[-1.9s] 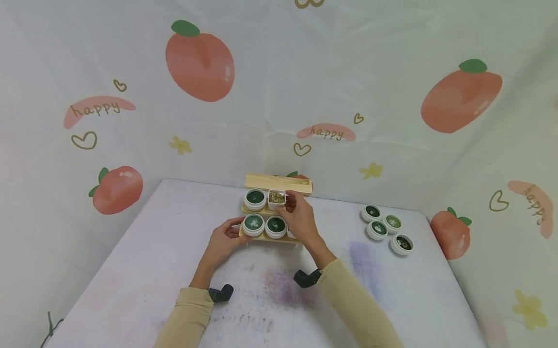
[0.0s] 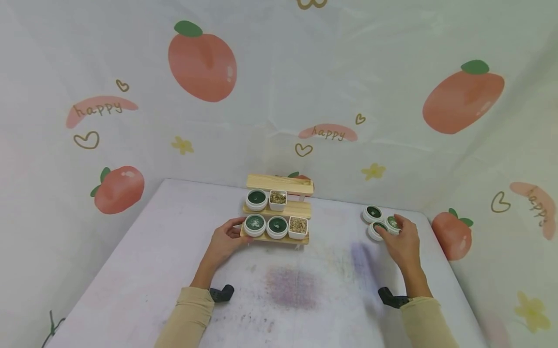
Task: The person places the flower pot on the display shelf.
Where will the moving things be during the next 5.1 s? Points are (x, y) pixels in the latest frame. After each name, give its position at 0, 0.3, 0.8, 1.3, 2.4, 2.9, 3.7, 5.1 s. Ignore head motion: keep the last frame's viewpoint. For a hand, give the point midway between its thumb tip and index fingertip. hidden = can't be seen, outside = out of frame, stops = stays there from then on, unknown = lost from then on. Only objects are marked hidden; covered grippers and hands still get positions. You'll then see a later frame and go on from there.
round white pot with dark brown succulent: (403, 244) (403, 244) (405, 244) (405, 245) (402, 237) (384, 224) (343, 216) (302, 204)
right hand: (387, 223) (396, 230) (403, 240) (405, 243) (404, 236) (385, 222) (341, 215) (302, 204)

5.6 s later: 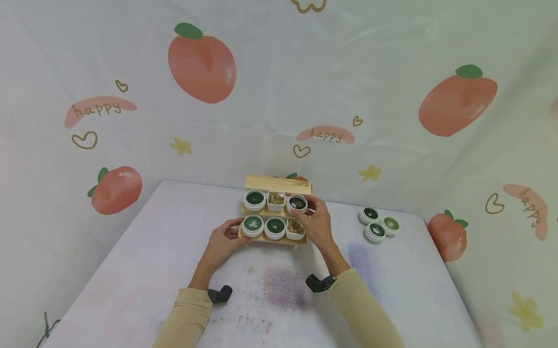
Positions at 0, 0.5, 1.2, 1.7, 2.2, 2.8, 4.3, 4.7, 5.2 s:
round white pot with pale teal succulent: (375, 232) (375, 232) (375, 232) (375, 232) (377, 230) (377, 231) (342, 203) (323, 193) (293, 185)
right hand: (296, 204) (305, 205) (350, 219) (372, 226) (375, 229) (376, 232) (339, 201) (321, 192) (288, 185)

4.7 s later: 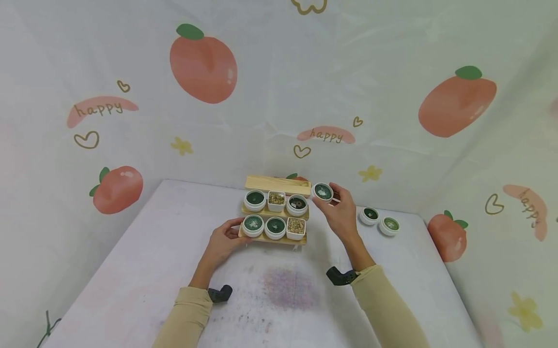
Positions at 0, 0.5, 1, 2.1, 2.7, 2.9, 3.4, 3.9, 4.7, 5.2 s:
round white pot with pale teal succulent: (323, 193) (293, 185) (272, 179) (258, 174) stops
right hand: (321, 192) (289, 185) (270, 178) (256, 172) (262, 174) (269, 174) (293, 174) (324, 184) (361, 206) (362, 210)

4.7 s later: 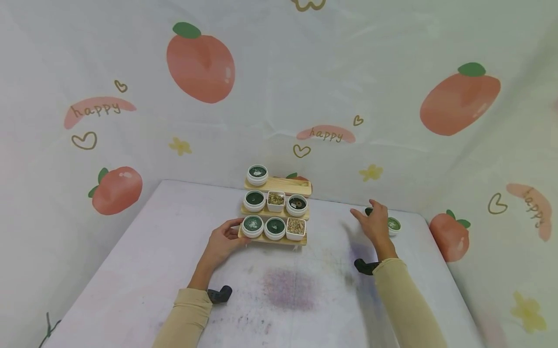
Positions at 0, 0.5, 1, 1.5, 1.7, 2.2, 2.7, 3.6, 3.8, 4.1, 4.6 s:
round white pot with dark green succulent: (369, 213) (369, 213) (368, 212) (362, 215) (361, 215) (354, 210) (342, 198) (305, 181) (297, 179) (287, 176) (281, 178)
right hand: (361, 206) (362, 210) (364, 209) (360, 213) (360, 214) (351, 207) (339, 194) (303, 178) (293, 177) (284, 174) (279, 175)

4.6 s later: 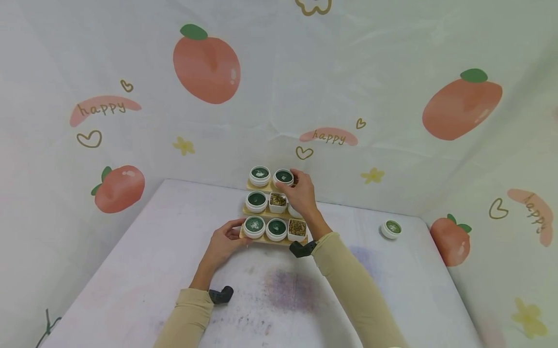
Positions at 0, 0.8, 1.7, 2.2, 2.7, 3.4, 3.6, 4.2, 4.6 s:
right hand: (281, 176) (285, 176) (332, 191) (362, 206) (379, 219) (388, 227) (390, 228) (395, 228) (390, 224)

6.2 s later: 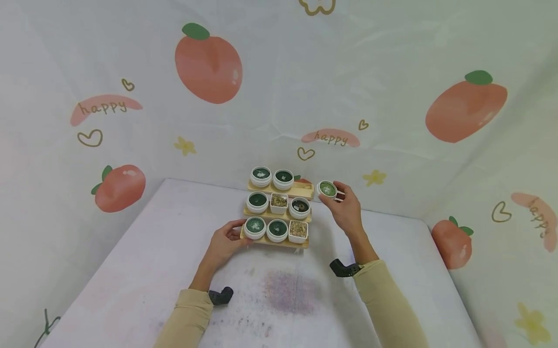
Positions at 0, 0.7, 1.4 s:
round white pot with light green succulent: (327, 190) (307, 183) (303, 183)
right hand: (326, 190) (307, 181) (304, 180)

